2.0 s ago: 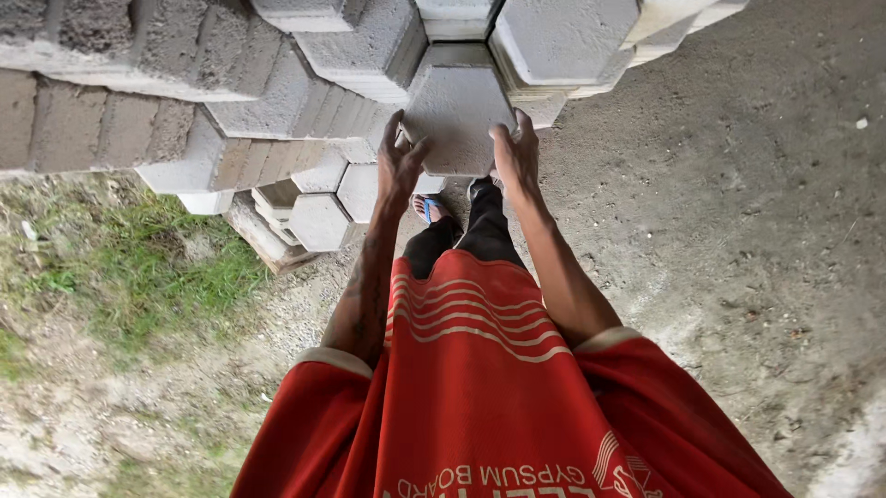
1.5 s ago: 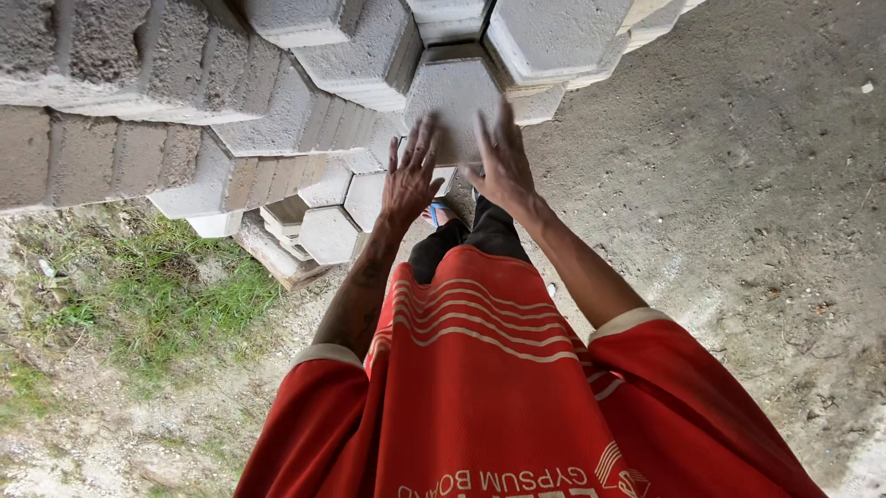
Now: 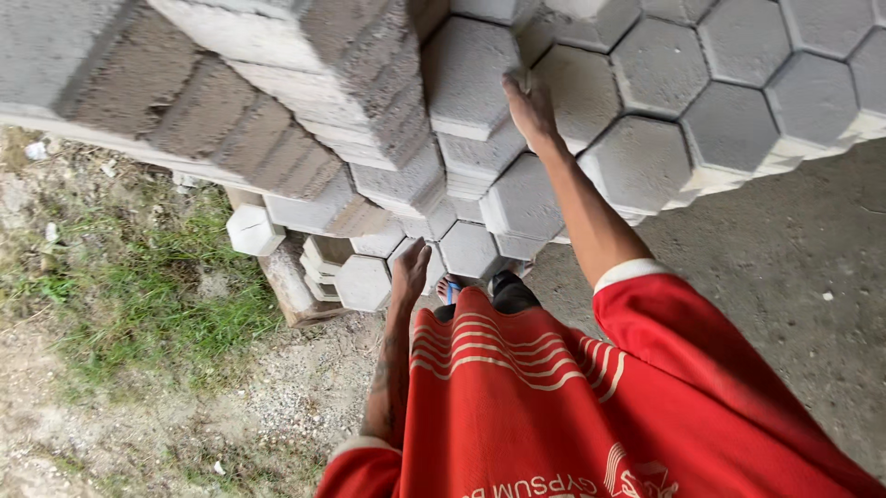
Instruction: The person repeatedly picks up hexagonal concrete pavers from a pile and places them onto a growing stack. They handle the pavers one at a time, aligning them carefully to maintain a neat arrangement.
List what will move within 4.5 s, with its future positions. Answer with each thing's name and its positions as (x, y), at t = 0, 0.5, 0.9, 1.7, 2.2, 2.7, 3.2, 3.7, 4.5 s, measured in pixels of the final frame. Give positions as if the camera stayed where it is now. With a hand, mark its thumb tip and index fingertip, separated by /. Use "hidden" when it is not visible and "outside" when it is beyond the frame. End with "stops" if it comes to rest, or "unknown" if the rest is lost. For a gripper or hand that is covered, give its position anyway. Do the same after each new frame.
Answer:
gray hexagonal concrete paver: (468, 72) (485, 112) (486, 115) (544, 201) (545, 204) (550, 205) (560, 186) (559, 188) (542, 193)
left hand: (428, 248)/(425, 239) (466, 150)/(436, 137) (468, 153)/(453, 137) (511, 194)/(497, 187) (520, 200)/(506, 182) (524, 248)/(533, 217) (535, 228)/(544, 197) (534, 231)/(543, 198) (505, 303)/(484, 285)
right hand: (507, 75)/(508, 82) (521, 162)/(524, 184) (508, 73)/(517, 56) (598, 182)/(599, 189) (587, 209)/(600, 207) (549, 253)/(566, 227) (563, 231)/(577, 203) (563, 237)/(579, 206) (536, 318)/(532, 306)

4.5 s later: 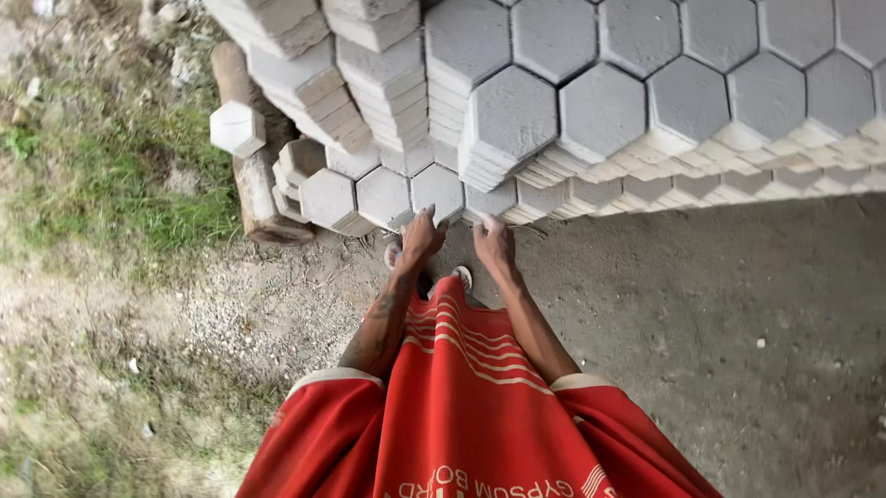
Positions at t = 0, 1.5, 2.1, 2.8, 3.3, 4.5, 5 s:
gray hexagonal concrete paver: hidden outside outside outside outside (395, 195) (422, 158)
left hand: (451, 222)/(436, 205) outside outside outside outside (374, 209)/(376, 194) (405, 165)/(400, 152)
right hand: (472, 224)/(472, 218) outside outside outside outside (406, 217)/(422, 230) (435, 176)/(447, 179)

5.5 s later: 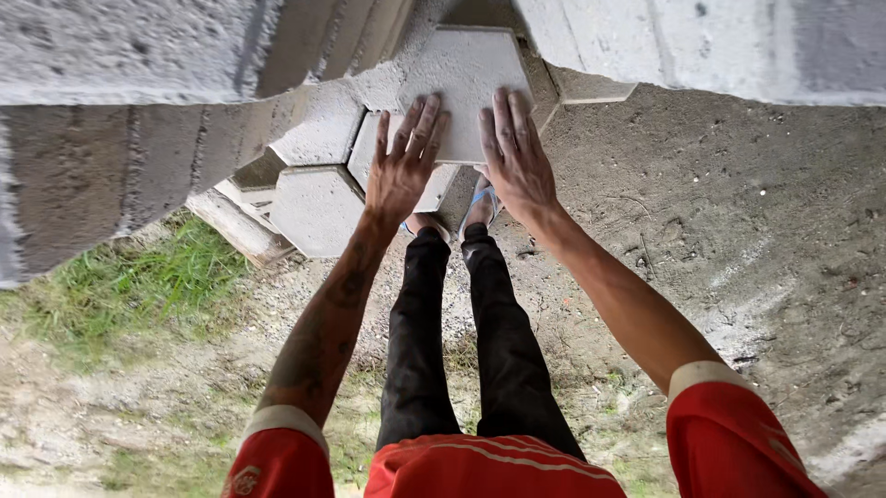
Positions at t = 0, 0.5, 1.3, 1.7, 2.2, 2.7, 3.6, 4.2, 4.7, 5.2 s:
gray hexagonal concrete paver: (460, 94) (464, 61) (458, 67) stops
left hand: (429, 144)/(445, 112) (420, 120)/(443, 72) (400, 344)/(379, 292) unknown
right hand: (476, 163)/(484, 110) (513, 112)/(488, 63) (503, 315)/(518, 269) unknown

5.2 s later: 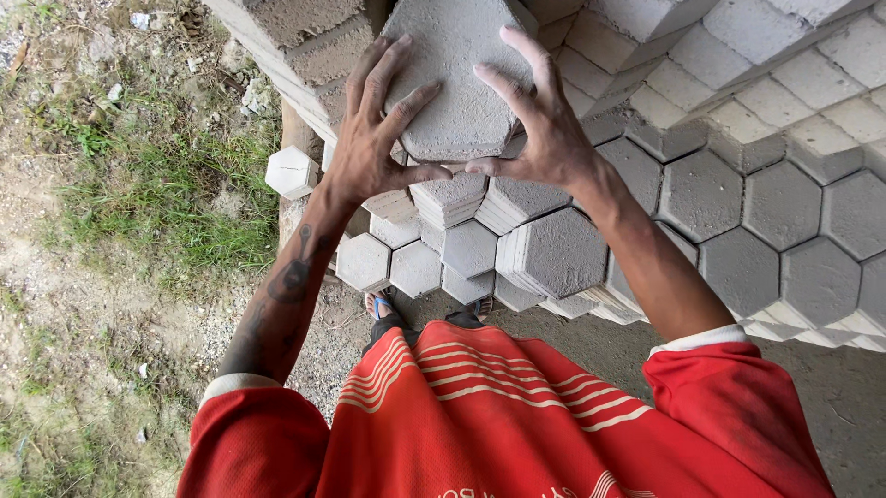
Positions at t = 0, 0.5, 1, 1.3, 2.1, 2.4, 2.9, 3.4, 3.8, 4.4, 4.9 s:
gray hexagonal concrete paver: (454, 79) (454, 90) (434, 261) (435, 291) (453, 280) (473, 255) (476, 253) stops
left hand: (450, 181)/(438, 83) (452, 192)/(435, 118) (404, 313)/(420, 263) (423, 303)/(436, 274) (443, 279)/(454, 274) (465, 268)/(470, 251) (448, 271)/(466, 243) (369, 306)/(366, 293) (327, 274)/(329, 260) (348, 180)/(346, 141) (414, 117)/(387, 88)
right hand: (466, 170)/(476, 68) (458, 191)/(478, 96) (411, 317)/(446, 262) (427, 310)/(452, 277) (441, 312)/(462, 282) (465, 280)/(478, 260) (468, 284)/(482, 259) (448, 335)/(457, 334) (499, 153)/(515, 145) (430, 171)/(443, 160) (515, 74)/(550, 70)

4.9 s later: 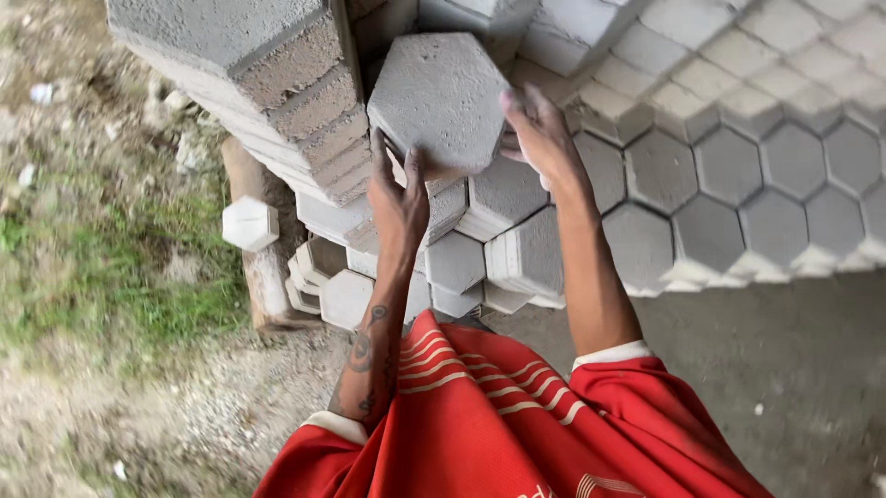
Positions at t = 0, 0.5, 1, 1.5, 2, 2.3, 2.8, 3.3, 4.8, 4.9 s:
gray hexagonal concrete paver: (438, 102) (457, 99) (463, 111) (459, 185) (450, 324) (448, 316) (463, 271) (459, 275) (459, 263) (459, 263)
left hand: (412, 151)/(375, 126) (456, 150)/(401, 137) (437, 157)/(391, 125) (415, 219)/(388, 168) (427, 332)/(417, 305) (431, 317)/(421, 298) (450, 270)/(437, 249) (442, 291)/(452, 275) (432, 299)/(437, 279) (426, 297)/(430, 286)
right hand: (506, 93)/(528, 83) (519, 79)/(526, 53) (518, 103)/(531, 82) (508, 206)/(535, 176) (470, 337)/(488, 331) (467, 326)/(479, 325) (476, 287)/(495, 281) (461, 302)/(467, 285) (475, 298)/(478, 303) (473, 306)/(477, 309)

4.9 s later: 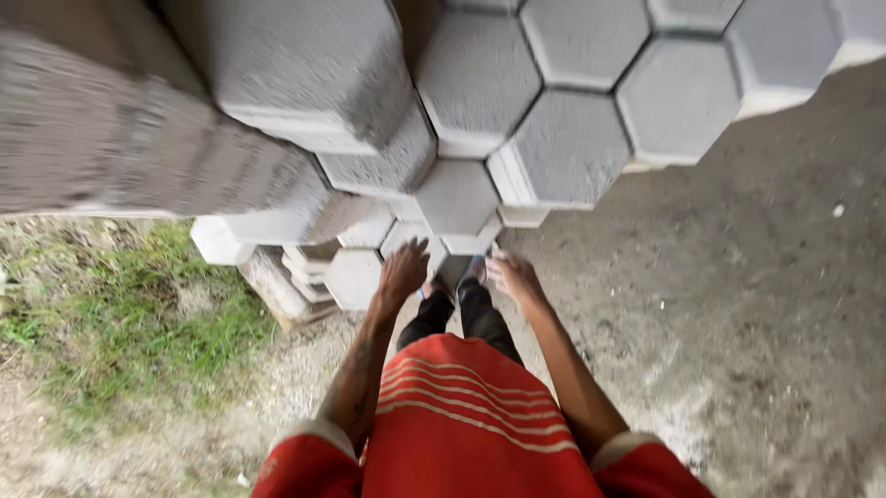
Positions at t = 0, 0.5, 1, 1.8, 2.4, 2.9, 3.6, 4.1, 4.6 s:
gray hexagonal concrete paver: (298, 55) (298, 55) (323, 74) (333, 77) (422, 210) (466, 264) (462, 217) (466, 188) (464, 198)
left hand: (430, 257)/(430, 241) (319, 281)/(324, 257) (292, 195)/(224, 165) (311, 157)/(270, 157) (375, 268)/(334, 228) (438, 270)/(420, 247) (437, 261)/(454, 226) (443, 232)/(458, 199) (440, 253)/(430, 214)
right hand: (487, 256)/(493, 254) (361, 7)/outside (420, 153)/(438, 112) (353, 0)/outside (491, 226)/(503, 183) (497, 269)/(513, 257) (472, 263)/(472, 229) (484, 232)/(479, 201) (479, 249)/(482, 214)

